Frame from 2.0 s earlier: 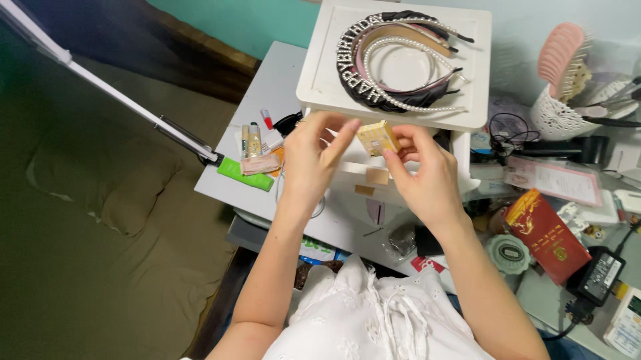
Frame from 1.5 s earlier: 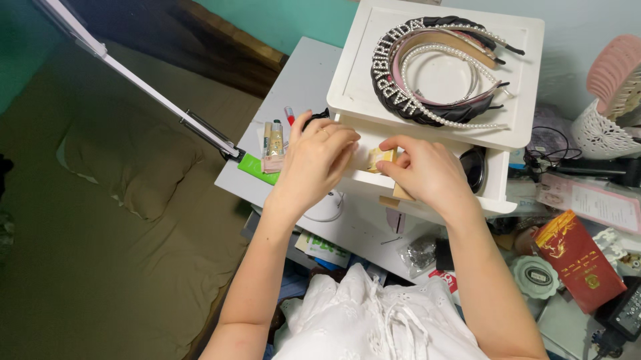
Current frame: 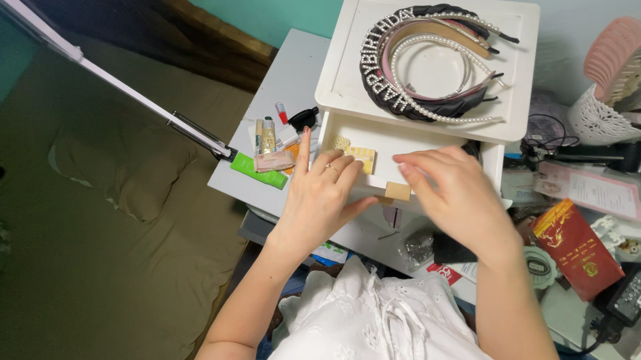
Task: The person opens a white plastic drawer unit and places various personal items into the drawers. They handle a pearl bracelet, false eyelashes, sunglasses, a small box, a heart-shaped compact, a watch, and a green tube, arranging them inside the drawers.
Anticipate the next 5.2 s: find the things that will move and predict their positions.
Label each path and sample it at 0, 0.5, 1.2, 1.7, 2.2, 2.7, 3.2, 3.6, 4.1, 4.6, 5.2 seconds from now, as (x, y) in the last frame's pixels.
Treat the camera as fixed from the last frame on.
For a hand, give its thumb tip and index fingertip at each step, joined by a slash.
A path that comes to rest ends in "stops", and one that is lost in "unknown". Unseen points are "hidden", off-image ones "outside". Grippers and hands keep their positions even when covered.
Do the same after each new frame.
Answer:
pink false eyelash pack: (587, 189) (587, 189) (587, 189) (587, 188) (617, 180) (603, 221) (493, 223) (494, 208) (501, 215) (417, 211) (384, 170)
white second drawer: (383, 208) (383, 208) (383, 208) (383, 208) (383, 208) (383, 208) (383, 208) (380, 202) (388, 183) stops
red and gold booklet: (576, 250) (576, 250) (578, 233) (584, 246) (578, 257) stops
left hand: (369, 198)/(358, 163) (523, 288)/(519, 276) (532, 244)/(529, 220) (555, 234)/(553, 213) (563, 243)/(564, 232) (560, 273)/(554, 260) (433, 255)/(426, 236) (384, 223)/(384, 192) (387, 205)/(380, 169) (376, 209)/(368, 185) (370, 202)/(349, 171)
right hand: (405, 170)/(401, 159) (579, 227)/(567, 219) (592, 238)/(599, 230) (590, 217)/(605, 195) outside outside (539, 250)/(526, 226) (526, 233)/(524, 213) (537, 233)/(532, 213) (459, 223)/(452, 199) (415, 203)/(418, 180)

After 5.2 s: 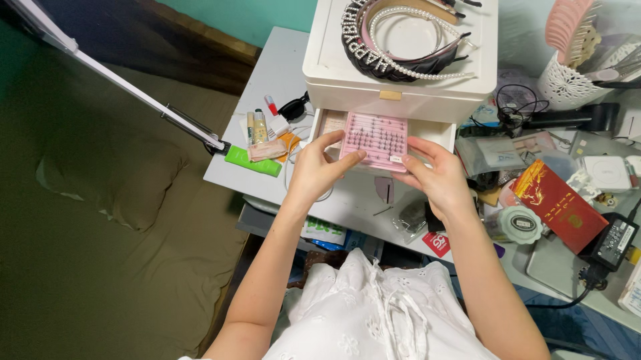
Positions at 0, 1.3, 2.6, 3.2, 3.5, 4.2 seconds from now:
pink false eyelash pack: (376, 140) (413, 146) (433, 148) stops
flat black pouch: (447, 220) (447, 220) (447, 220) (466, 206) (467, 206) (428, 199)
left hand: (362, 157)/(341, 135) (406, 153)/(387, 129) (484, 255)/(486, 231) (451, 227)/(460, 189) (459, 225)/(458, 189) (423, 214)/(417, 195)
right hand: (405, 158)/(406, 140) (444, 164)/(447, 155) (555, 236)/(558, 225) (488, 245)/(488, 238) (476, 228)/(493, 205) (473, 218)/(486, 197)

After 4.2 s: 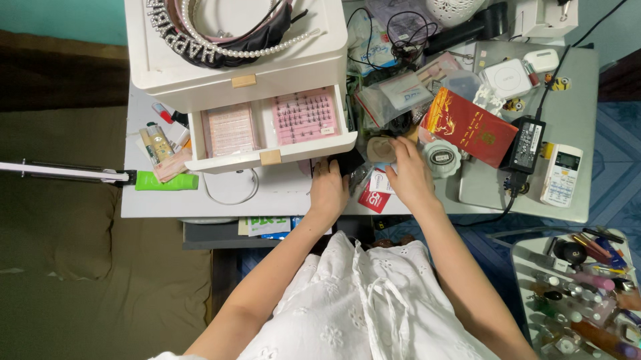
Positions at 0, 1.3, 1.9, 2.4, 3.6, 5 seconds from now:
beige heart compact: (381, 149) (344, 121) (351, 92) (260, 92) (238, 125) (238, 87)
white top drawer: (244, 84) (244, 84) (253, 99) (247, 114) (242, 118) (237, 95)
flat black pouch: (346, 162) (319, 169) stops
left hand: (347, 178)/(334, 161) (256, 108)/(269, 101) (251, 117)/(265, 120) (251, 152)/(266, 155) (247, 155)/(263, 156) (358, 180)/(356, 164)
right hand: (388, 168)/(394, 143) (348, 143)/(362, 100) (334, 121)/(369, 81) (262, 117)/(260, 69) (243, 124)/(238, 114) (382, 161)/(378, 144)

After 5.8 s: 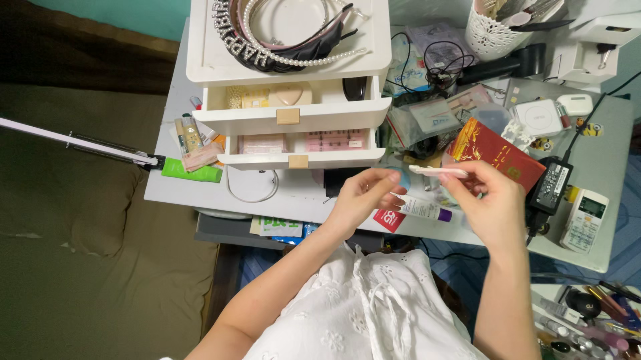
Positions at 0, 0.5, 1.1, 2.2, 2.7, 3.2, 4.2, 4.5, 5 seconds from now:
long pink hair clip: (439, 172) (400, 156) (373, 128) (260, 109) (252, 118) (260, 92) (231, 100) stops
clear bag with dark hair accessory: (376, 192) (368, 203) (368, 203) (368, 203) (368, 203) (368, 203) (368, 203) (368, 203) (378, 201)
white top drawer: (290, 105) (290, 105) (288, 109) (271, 129) (264, 132) (258, 138) (259, 144) (257, 140) (277, 123)
left hand: (390, 180)/(396, 180) (353, 176)/(349, 169) (284, 120)/(297, 126) (281, 171)/(295, 173) (279, 175)/(293, 174) (278, 177)/(293, 176) (280, 178)/(294, 178) (272, 162)/(286, 164) (367, 212)/(368, 205)
right hand: (444, 181)/(448, 171) (377, 175)/(374, 159) (386, 156)/(374, 152) (280, 103)/(274, 100) (264, 120)/(263, 110) (252, 117)/(258, 107) (295, 140)/(289, 120) (423, 161)/(417, 148) (397, 215)/(397, 208)

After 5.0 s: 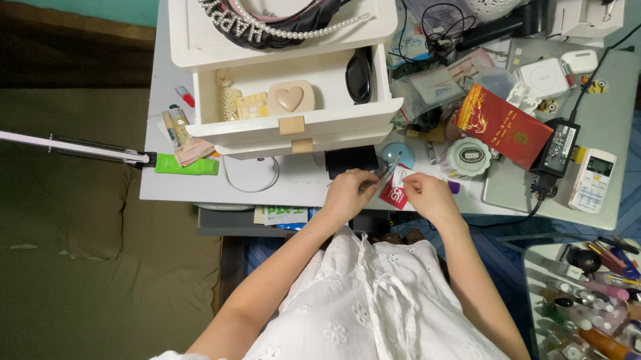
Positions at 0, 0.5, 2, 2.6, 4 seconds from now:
clear bag with dark hair accessory: (383, 177) (378, 174) (377, 159) (364, 149) (307, 142)
white second drawer: (301, 143) (301, 143) (301, 113) (302, 90) (302, 90)
left hand: (377, 187)/(377, 180) (366, 192)/(360, 172) (331, 136)/(316, 106) (307, 141)/(312, 142) (282, 147)/(287, 146)
right hand: (406, 187)/(405, 180) (390, 189)/(387, 181) (392, 165)/(389, 156) (369, 153)/(371, 138) (334, 127)/(341, 117)

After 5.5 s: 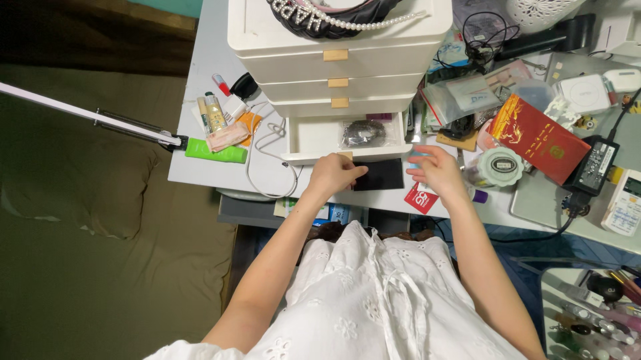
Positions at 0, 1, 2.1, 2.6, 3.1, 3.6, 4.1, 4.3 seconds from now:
mint green sachet: hidden hidden hidden hidden (438, 112) (443, 115) (367, 133) (383, 140)
white bottom drawer: (344, 140) (348, 121) (357, 126) (363, 122) (365, 119) (316, 112) stops
left hand: (364, 170)/(353, 177) (347, 133)/(350, 132) (343, 153)/(342, 148) (346, 154)/(343, 149) (346, 148)/(341, 144) (361, 122)/(361, 119) (354, 131)/(361, 102) (375, 139)/(376, 125)
right hand: (423, 160)/(416, 148) (404, 137)/(404, 122) (402, 126)/(406, 124) (401, 128)/(401, 129) (461, 117)/(456, 119) (487, 130)/(481, 129) (405, 157)/(406, 150) (407, 149)/(410, 117)

